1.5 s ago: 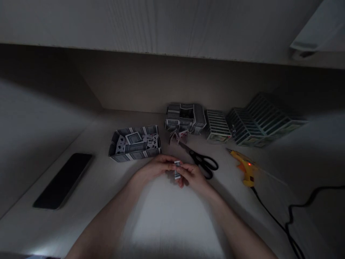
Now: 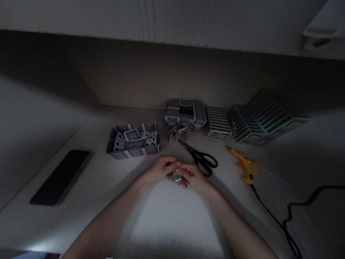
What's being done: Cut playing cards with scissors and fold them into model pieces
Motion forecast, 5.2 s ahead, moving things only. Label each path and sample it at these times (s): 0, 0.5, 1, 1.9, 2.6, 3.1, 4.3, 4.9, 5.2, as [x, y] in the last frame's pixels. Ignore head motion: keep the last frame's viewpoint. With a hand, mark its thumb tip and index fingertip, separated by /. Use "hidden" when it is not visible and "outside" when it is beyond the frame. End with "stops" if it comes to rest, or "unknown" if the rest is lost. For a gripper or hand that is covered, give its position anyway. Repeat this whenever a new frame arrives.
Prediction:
small folded playing card piece: [177, 176] [177, 174] [177, 168] [180, 164] [180, 164] [179, 163] [183, 170] [181, 166] [181, 165]
right hand: [176, 168]/[178, 177] [176, 167]/[175, 178] [178, 162]/[175, 174] [181, 160]/[180, 169] [181, 160]/[181, 169] [181, 159]/[180, 169] [182, 159]/[184, 163] [182, 160]/[183, 164] [182, 161]/[184, 167]

